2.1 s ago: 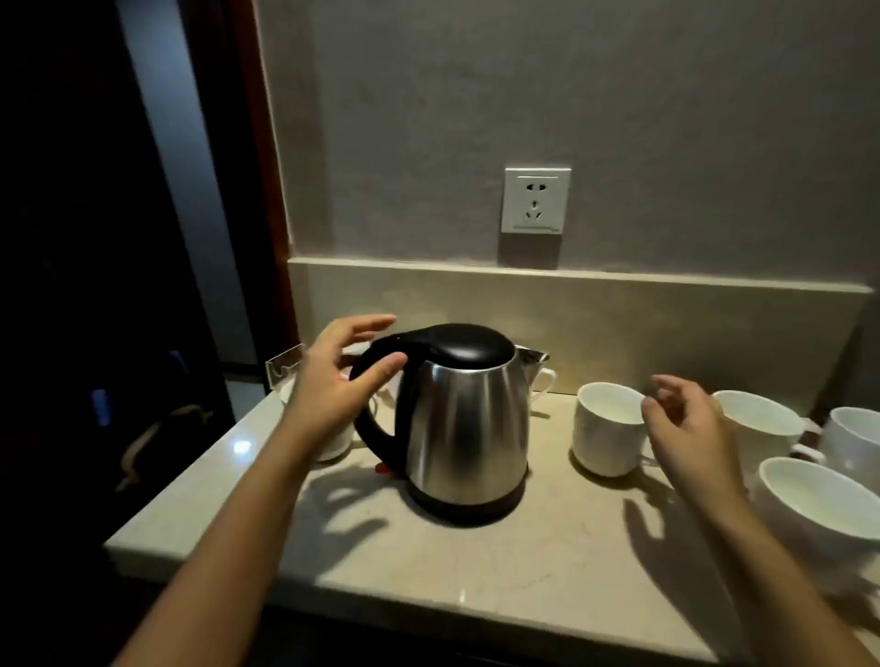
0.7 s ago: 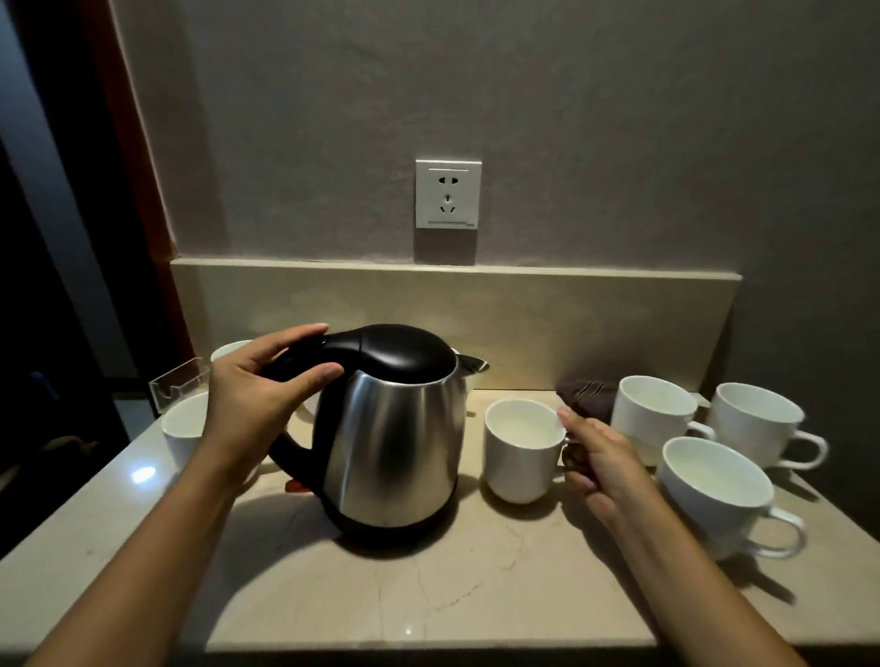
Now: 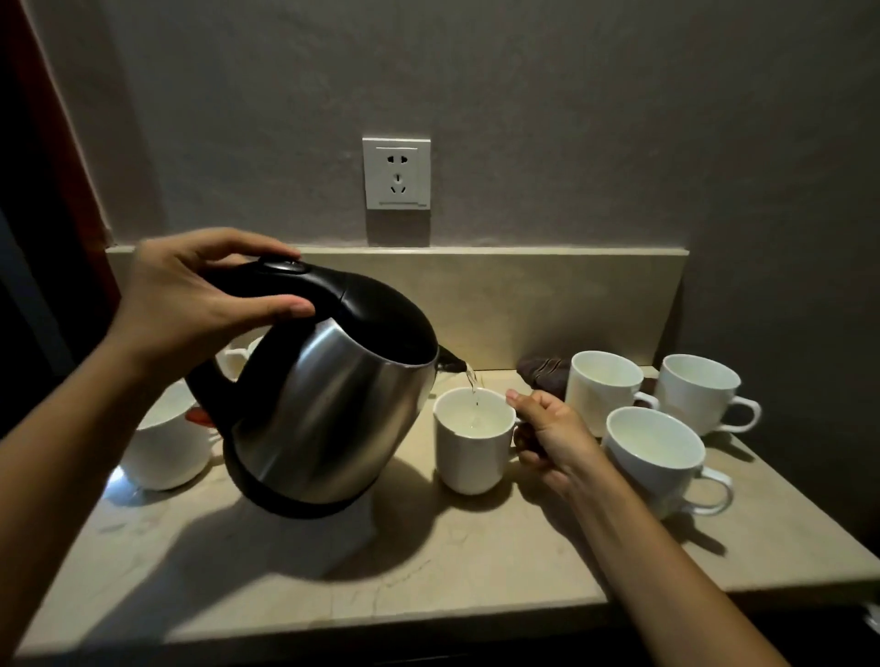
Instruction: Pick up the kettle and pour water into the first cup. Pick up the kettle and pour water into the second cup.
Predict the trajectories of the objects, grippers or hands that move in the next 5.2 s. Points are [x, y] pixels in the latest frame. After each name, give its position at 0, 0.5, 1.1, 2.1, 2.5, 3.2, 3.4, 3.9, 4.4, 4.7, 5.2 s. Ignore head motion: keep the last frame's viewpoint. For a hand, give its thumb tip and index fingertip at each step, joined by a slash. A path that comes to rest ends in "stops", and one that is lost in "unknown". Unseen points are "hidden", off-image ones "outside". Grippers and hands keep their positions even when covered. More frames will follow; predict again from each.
stainless steel kettle with black handle: [327, 396] [332, 406] [320, 399] [308, 400] [310, 404] [334, 407] [333, 412] [321, 420] [321, 412] stops
white ceramic cup: [473, 440] [475, 441] [476, 441] [474, 440] [475, 442] [476, 440] [480, 439] [492, 384] [493, 357] [491, 364] [491, 364]
left hand: [303, 311]/[299, 247] [310, 321]/[316, 260] [306, 319]/[305, 255] [301, 324]/[302, 262] [306, 320]/[306, 256] [277, 326]/[250, 270] [264, 348]/[221, 274] [230, 362]/[182, 327] [240, 361]/[204, 322] [239, 359]/[206, 330] [248, 358]/[217, 335]
right hand: [505, 391]/[527, 410] [512, 402]/[536, 422] [511, 401]/[540, 421] [511, 402]/[540, 420] [511, 404]/[532, 419] [514, 406]/[532, 419] [520, 409]/[536, 416] [534, 370]/[533, 378] [533, 343]/[523, 354] [530, 351]/[521, 360] [523, 351]/[515, 360]

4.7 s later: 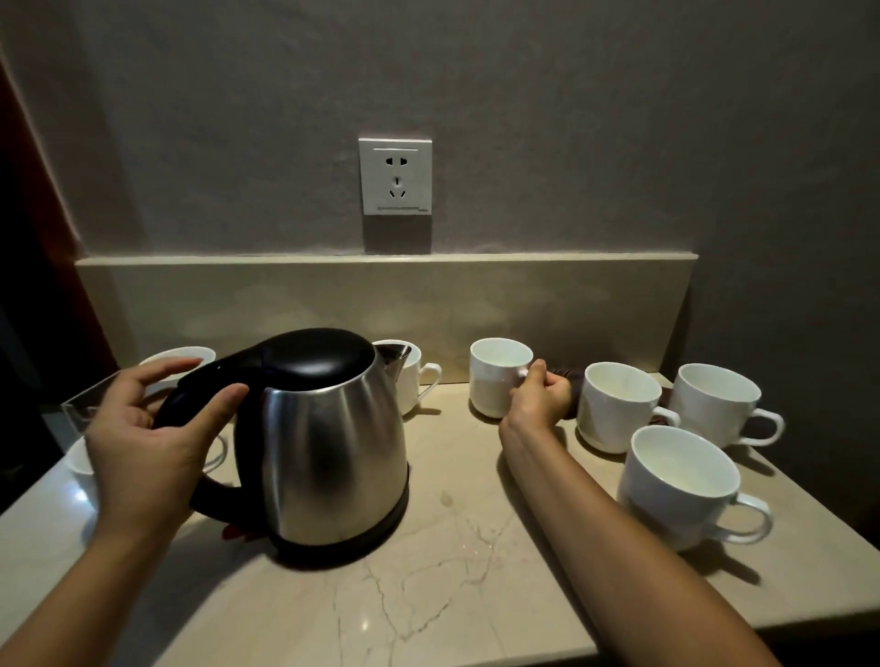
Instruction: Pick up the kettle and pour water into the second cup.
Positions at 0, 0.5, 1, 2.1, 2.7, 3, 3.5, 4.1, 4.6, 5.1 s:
stainless steel kettle with black handle: [325, 446] [327, 444] [308, 455] [286, 464] [326, 431] [327, 440] [317, 440] [308, 442] [301, 433] [304, 430]
white ceramic cup: [403, 377] [403, 377] [403, 377] [434, 432] [470, 462] stops
left hand: [229, 389]/[191, 356] [239, 386]/[203, 363] [216, 394]/[191, 368] [194, 398]/[186, 352] [284, 332]/[278, 284] [318, 336]/[319, 288] [332, 333]/[339, 288] [344, 322]/[352, 283] [343, 315]/[351, 277] [347, 316]/[354, 276]
right hand: [539, 363]/[530, 373] [532, 363]/[523, 373] [459, 365]/[450, 348] [467, 414]/[466, 424] [511, 435]/[515, 461] [515, 442]/[513, 457] [521, 449]/[519, 464] stops

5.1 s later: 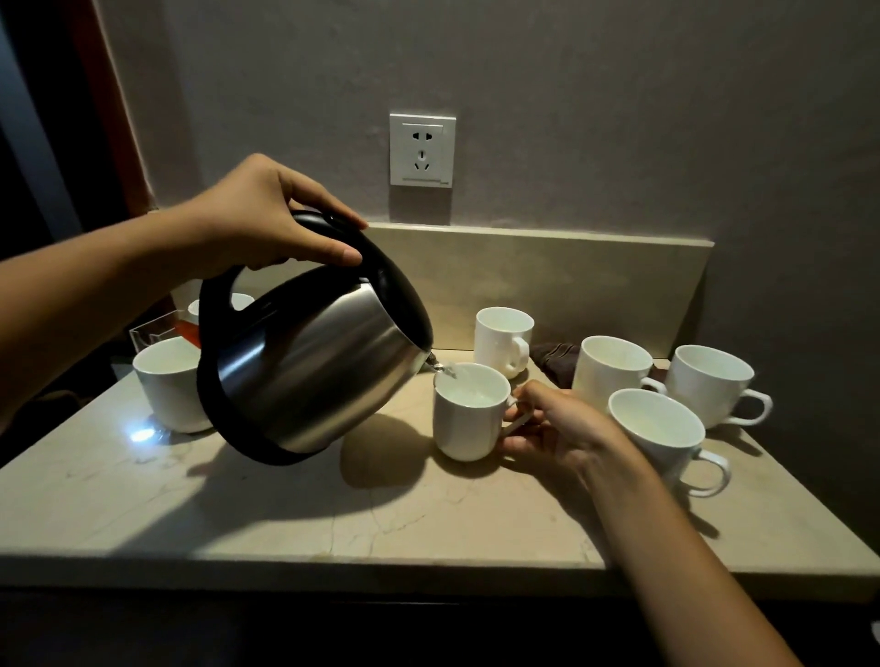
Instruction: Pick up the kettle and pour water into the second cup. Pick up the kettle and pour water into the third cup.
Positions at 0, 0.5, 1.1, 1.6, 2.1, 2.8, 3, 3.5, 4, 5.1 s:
stainless steel kettle with black handle: [315, 344] [313, 355] [289, 382] [277, 390] [281, 396] [281, 394] [283, 394] [282, 394] [205, 416] [169, 426]
white ceramic cup: [469, 411] [474, 410] [458, 397] [438, 334] [434, 329] [437, 331] [438, 330] stops
white ceramic cup: hidden hidden hidden hidden hidden hidden hidden hidden [305, 331] [366, 345]
left hand: [356, 252]/[366, 222] [316, 250]/[325, 212] [230, 298]/[220, 261] [177, 327]/[173, 291] [186, 334]/[175, 297] [186, 335]/[178, 300] [186, 335]/[177, 301] [186, 334]/[175, 299] [70, 362]/[64, 325] [17, 372]/[10, 330]
right hand: [512, 400]/[506, 410] [514, 402]/[508, 405] [498, 386]/[495, 394] [462, 341]/[460, 346] [456, 333]/[451, 339] [460, 323]/[445, 342] [461, 325]/[446, 343] [455, 339]/[454, 342] [350, 328]/[343, 322] [396, 333]/[406, 341]

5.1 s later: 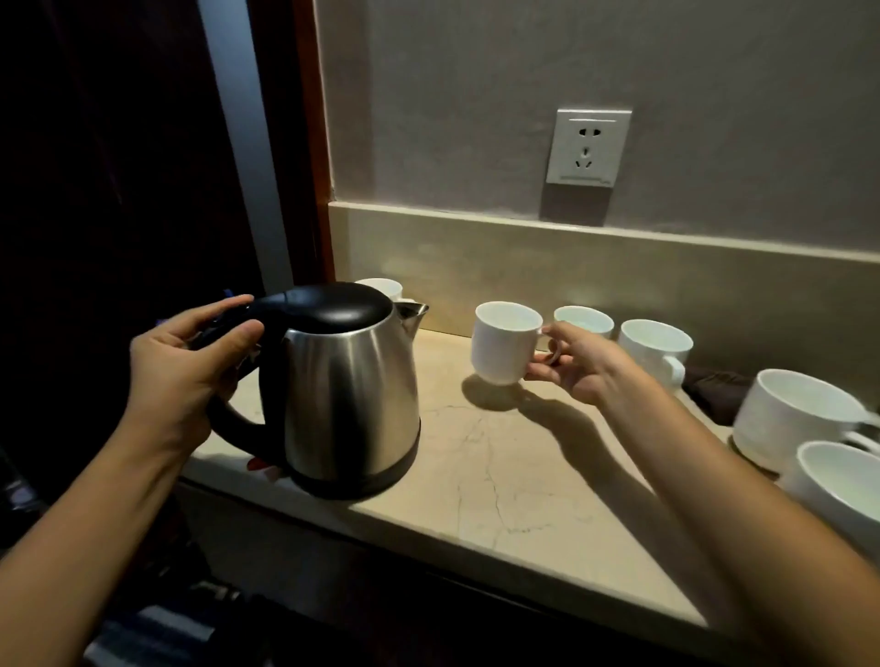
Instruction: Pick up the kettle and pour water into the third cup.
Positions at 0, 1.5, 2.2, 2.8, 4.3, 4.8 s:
stainless steel kettle with black handle: [342, 389] [486, 343] [488, 344] [487, 339] [464, 347] [453, 368]
white ceramic cup: [505, 342] [614, 437] [616, 439] [616, 443] [616, 443] [602, 440]
left hand: [252, 328]/[251, 294] [504, 253]/[515, 222] [538, 258]/[550, 228] [547, 253]/[565, 224] [501, 251]/[515, 213] [430, 272]/[433, 241]
right hand: [535, 335]/[545, 345] [660, 435]/[653, 444] [665, 433]/[658, 444] [664, 438]/[653, 449] [665, 441]/[667, 453] [651, 437]/[653, 448]

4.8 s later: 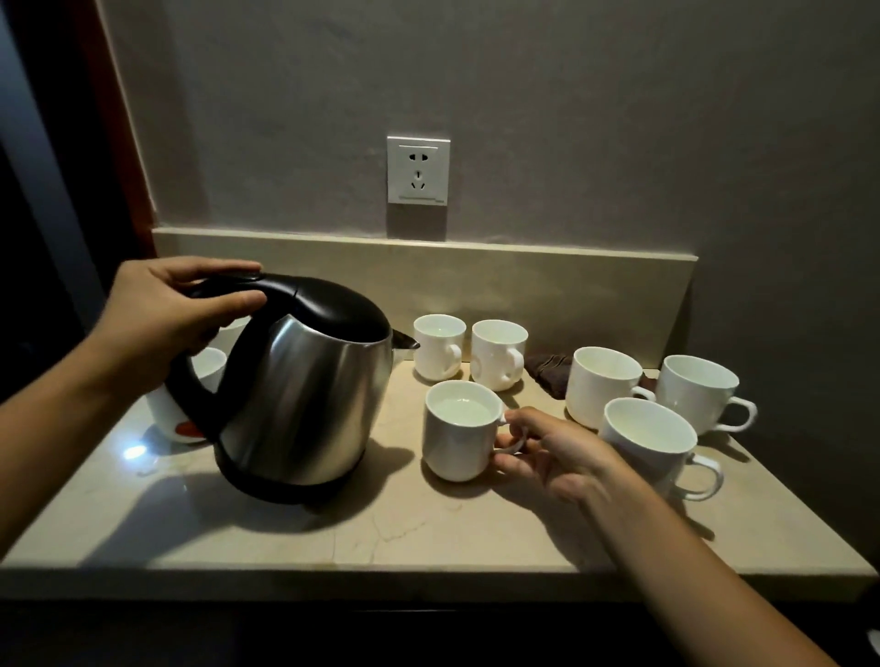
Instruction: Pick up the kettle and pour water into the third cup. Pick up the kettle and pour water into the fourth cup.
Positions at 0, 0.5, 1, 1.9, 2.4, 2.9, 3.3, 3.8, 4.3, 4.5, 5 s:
stainless steel kettle with black handle: [303, 389] [250, 417] [207, 427] [211, 423] [207, 425] [119, 447] [106, 445] [107, 445] [152, 439] [218, 424] [345, 389]
white ceramic cup: [461, 430] [391, 376] [366, 338] [365, 334] [357, 330] [357, 330] [357, 330] [357, 330] [357, 330] [357, 330] hidden
white ceramic cup: [217, 320] [217, 320] [217, 320] [217, 320] [217, 320] [217, 320] [222, 330] [224, 328] [267, 361] [339, 376] [459, 428]
left hand: [263, 295]/[263, 264] [150, 348]/[143, 306] [87, 375]/[77, 335] [87, 375]/[79, 332] [89, 374]/[75, 335] outside outside outside [8, 382]/[7, 347] [112, 350]/[111, 316] [294, 292]/[298, 267]
right hand: [497, 418]/[500, 428] [430, 374]/[428, 380] [392, 339]/[385, 359] [374, 332]/[367, 349] [362, 363]/[380, 369] [275, 329]/[277, 330] [261, 323]/[254, 335] [262, 329]/[256, 337] [349, 346]/[348, 347] [420, 361]/[419, 364] [514, 411]/[517, 417]

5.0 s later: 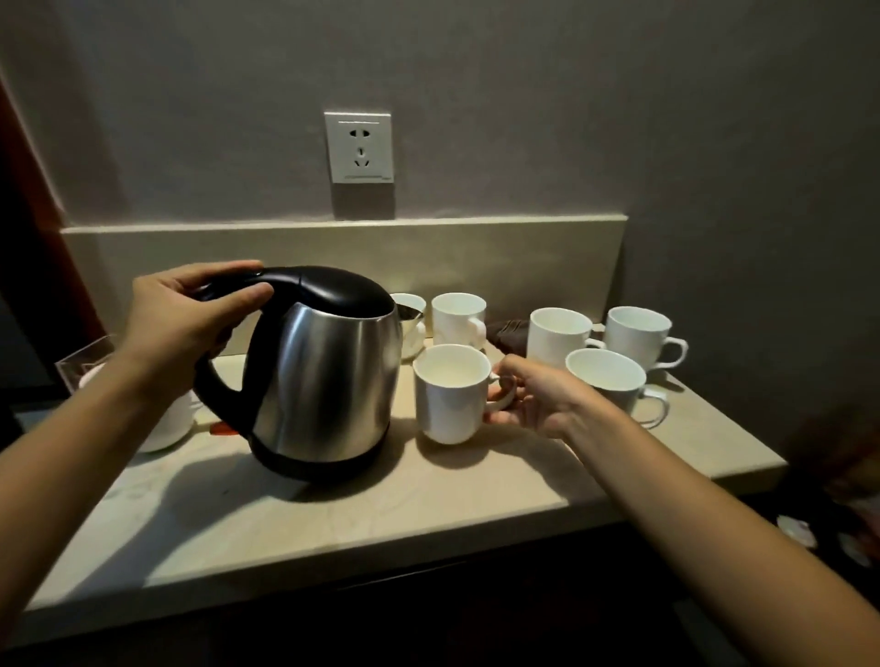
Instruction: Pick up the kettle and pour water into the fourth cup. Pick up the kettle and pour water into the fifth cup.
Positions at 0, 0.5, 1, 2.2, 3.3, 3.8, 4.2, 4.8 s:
stainless steel kettle with black handle: [326, 374] [331, 362] [321, 351] [306, 320] [318, 320] [311, 342] [300, 360] [253, 398]
white ceramic cup: [451, 393] [459, 391] [469, 387] [460, 383] [470, 380] [470, 380] [469, 375] [412, 358]
left hand: [262, 281]/[259, 255] [305, 261]/[303, 236] [338, 260]/[338, 234] [361, 243]/[366, 218] [368, 241]/[378, 218] [320, 233]/[323, 209] [258, 262]/[259, 235] [147, 329]/[133, 297]
right hand: [487, 376]/[491, 381] [484, 378]/[483, 385] [475, 374]/[473, 383] [474, 368]/[470, 380] [476, 368]/[475, 383] [475, 371]/[474, 384] [476, 371]/[474, 383] [433, 364]/[429, 374]

